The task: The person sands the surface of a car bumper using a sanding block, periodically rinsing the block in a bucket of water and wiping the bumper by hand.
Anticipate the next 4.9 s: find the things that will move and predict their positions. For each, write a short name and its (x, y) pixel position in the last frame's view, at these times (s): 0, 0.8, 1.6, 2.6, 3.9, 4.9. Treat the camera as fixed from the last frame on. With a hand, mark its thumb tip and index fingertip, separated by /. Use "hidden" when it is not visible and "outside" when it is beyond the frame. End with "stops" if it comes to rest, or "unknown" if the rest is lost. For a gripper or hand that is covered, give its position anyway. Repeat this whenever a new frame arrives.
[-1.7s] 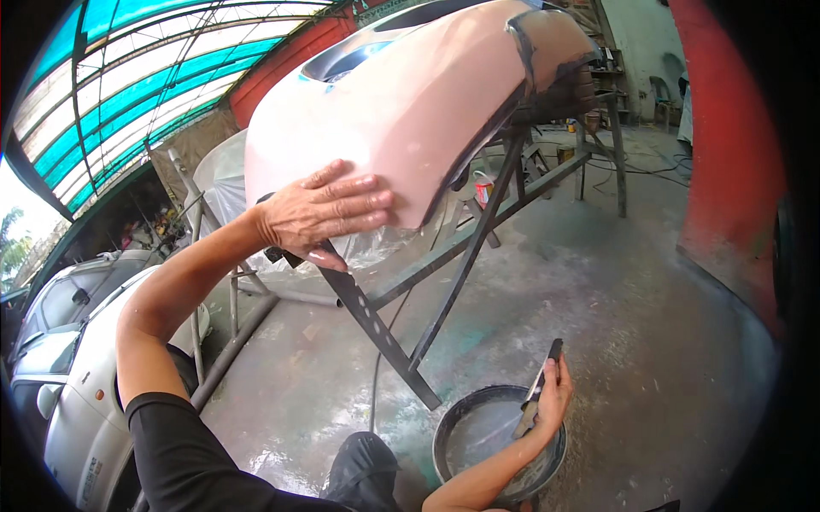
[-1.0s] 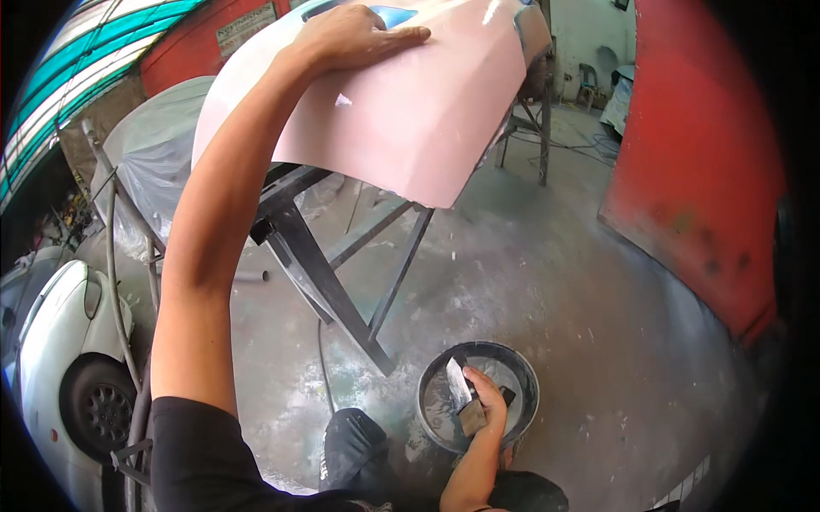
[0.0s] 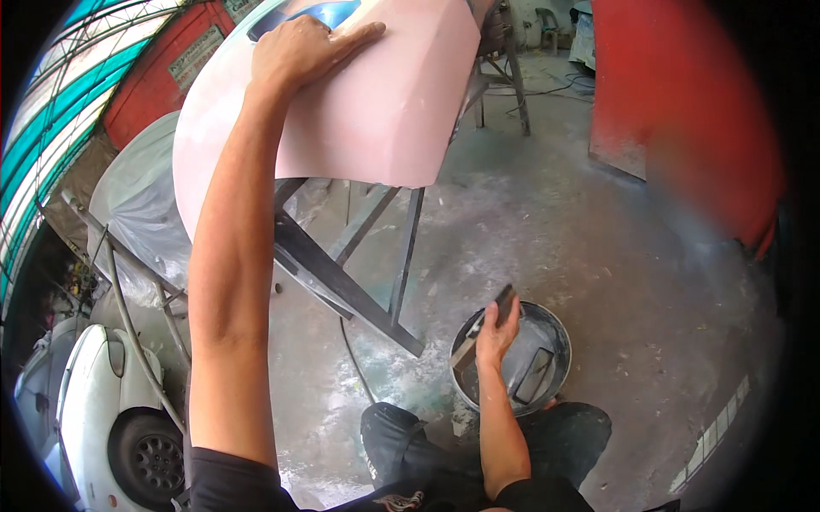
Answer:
sanding block with sandpaper: (488, 323) (414, 215) (423, 172) (443, 112) (435, 145) (449, 118)
left hand: (380, 38)/(322, 58) (395, 53)/(328, 73) (388, 61)/(327, 79) (391, 66)/(328, 86) (371, 70)/(313, 90) (373, 68)/(320, 85)
right hand: (492, 304)/(516, 296) (386, 215)/(407, 174) (393, 184)/(416, 141) (421, 101)/(448, 69) (411, 142)/(439, 108) (433, 106)/(457, 78)

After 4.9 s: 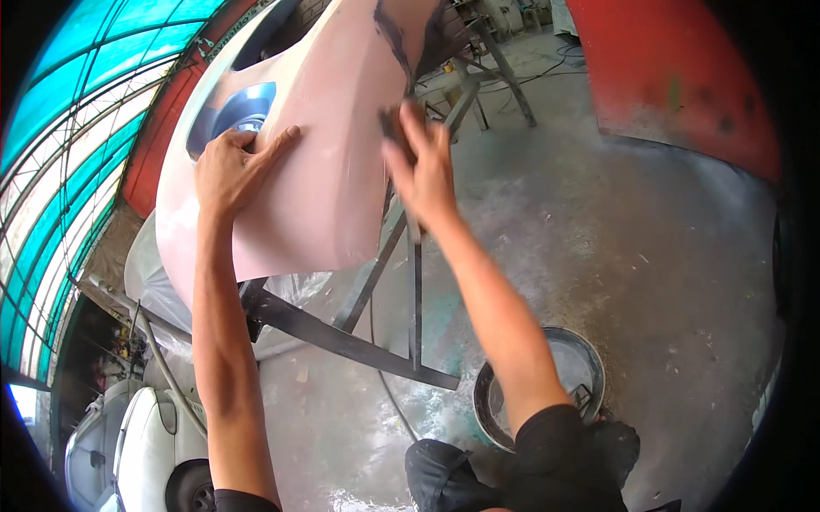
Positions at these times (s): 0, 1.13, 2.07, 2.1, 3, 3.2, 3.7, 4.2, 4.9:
sanding block with sandpaper: (406, 154) (397, 188) (425, 96) (427, 98) (408, 91) (380, 135) (408, 119) (385, 258) (389, 214)
left hand: (297, 133)/(261, 163) (288, 138)/(252, 161) (309, 131)/(267, 155) (314, 128)/(272, 152) (314, 134)/(269, 159) (295, 141)/(253, 167) (303, 138)/(262, 160) (299, 132)/(268, 151) (293, 135)/(256, 158)
right hand: (385, 146)/(403, 105) (377, 185)/(396, 139) (398, 100)/(417, 66) (407, 80)/(427, 52) (382, 82)/(401, 50) (354, 143)/(366, 94) (383, 110)/(405, 72) (362, 272)/(377, 232) (364, 233)/(381, 183)

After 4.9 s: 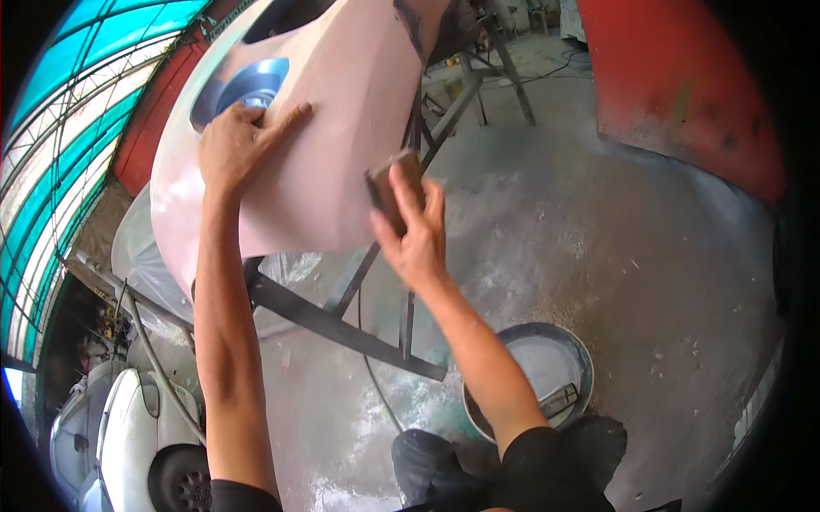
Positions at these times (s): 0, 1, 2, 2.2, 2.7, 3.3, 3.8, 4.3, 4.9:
sanding block with sandpaper: (398, 198) (430, 62) (537, 295) (533, 298) (548, 300) (575, 303) (594, 308) (569, 305) (553, 307)
left hand: (307, 110)/(264, 132) (329, 108)/(281, 134) (360, 148)/(332, 57) (415, 105)/(394, 33) (410, 170)/(377, 82) (484, 366)/(479, 337) (529, 404)/(516, 405) (411, 107)/(395, 97) (393, 205)/(385, 112)
right hand: (371, 216)/(393, 167) (406, 39)/(424, 14) (550, 277)/(569, 269) (549, 278)/(566, 270) (564, 278)/(579, 274) (597, 282)/(610, 278) (614, 287)/(626, 286) (590, 282)/(601, 278) (571, 283)/(586, 274)

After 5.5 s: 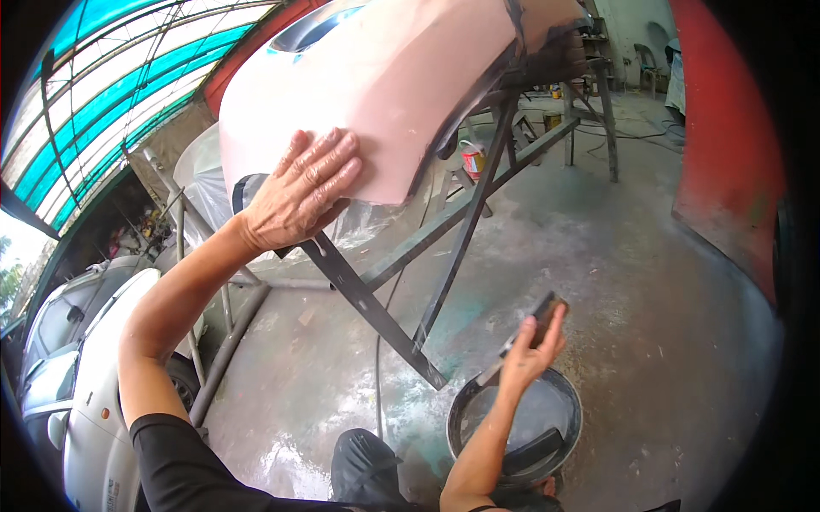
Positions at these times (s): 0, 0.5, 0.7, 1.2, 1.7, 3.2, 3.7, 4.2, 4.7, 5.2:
sanding block with sandpaper: (525, 335) (431, 242) (478, 150) (466, 153) (423, 188) (431, 199) (452, 152) (500, 116) (484, 109) (408, 190)
left hand: (340, 209)/(364, 163) (323, 146)/(370, 99) (331, 149)/(373, 99) (326, 160)/(362, 97) (321, 161)/(368, 107) (314, 166)/(369, 108) (314, 167)/(372, 103) (324, 167)/(381, 104) (323, 164)/(377, 106) (320, 163)/(364, 102)
right hand: (533, 321)/(563, 311) (392, 258)/(420, 212) (445, 155)/(479, 101) (426, 162)/(461, 111) (395, 195)/(420, 142) (408, 200)/(434, 148) (422, 157)/(456, 105) (473, 90)/(507, 61) (453, 110)/(486, 68) (389, 189)/(408, 134)

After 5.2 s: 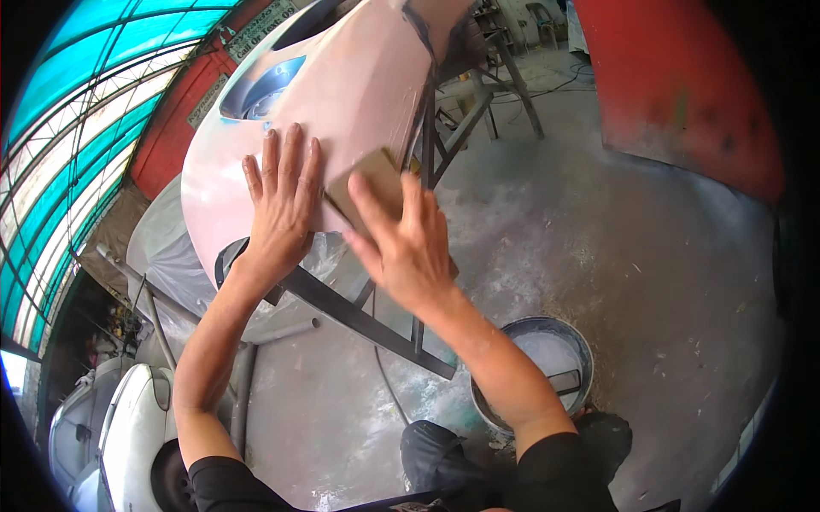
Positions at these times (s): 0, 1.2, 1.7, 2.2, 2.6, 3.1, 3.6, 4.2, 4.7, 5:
sanding block with sandpaper: (378, 205) (398, 204) (400, 193) (427, 132) (433, 120) (416, 128) (479, 163) (551, 286) (586, 286) (592, 288)
left hand: (288, 205)/(317, 140) (286, 211)/(312, 138) (287, 208)/(312, 135) (293, 204)/(323, 133) (295, 205)/(320, 129) (293, 209)/(315, 132) (323, 213)/(300, 126) (461, 190)/(429, 98) (520, 358)/(512, 356) (538, 392)/(527, 396)
right hand: (361, 209)/(366, 157) (373, 212)/(391, 162) (374, 211)/(394, 160) (403, 124)/(425, 85) (406, 105)/(429, 72) (393, 140)/(407, 93) (475, 131)/(493, 111) (572, 263)/(573, 260) (607, 267)/(608, 266) (609, 271)/(612, 271)

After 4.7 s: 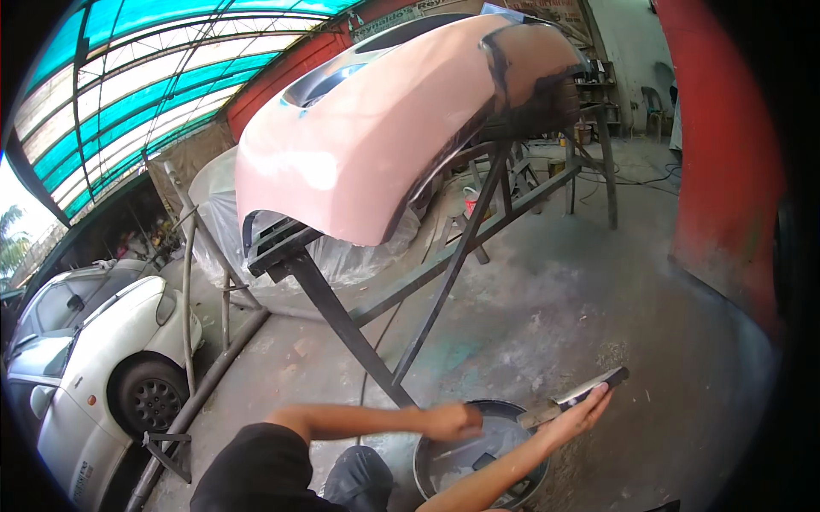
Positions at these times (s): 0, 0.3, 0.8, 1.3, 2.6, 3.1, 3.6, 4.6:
sanding block with sandpaper: (577, 396) (582, 400) (577, 406) (552, 396) (435, 196) (457, 174) (407, 248) (453, 175)
left hand: (479, 436)/(473, 430) (488, 475)/(476, 474) (472, 371)/(464, 364) (491, 128)/(492, 65) (332, 216)/(349, 134) unknown
right hand: (605, 385)/(610, 384) (606, 390)/(612, 390) (607, 395)/(612, 393) (582, 381)/(589, 376) (402, 208)/(429, 158) (426, 176)/(457, 133) (377, 264)/(397, 218) (425, 178)/(457, 138)

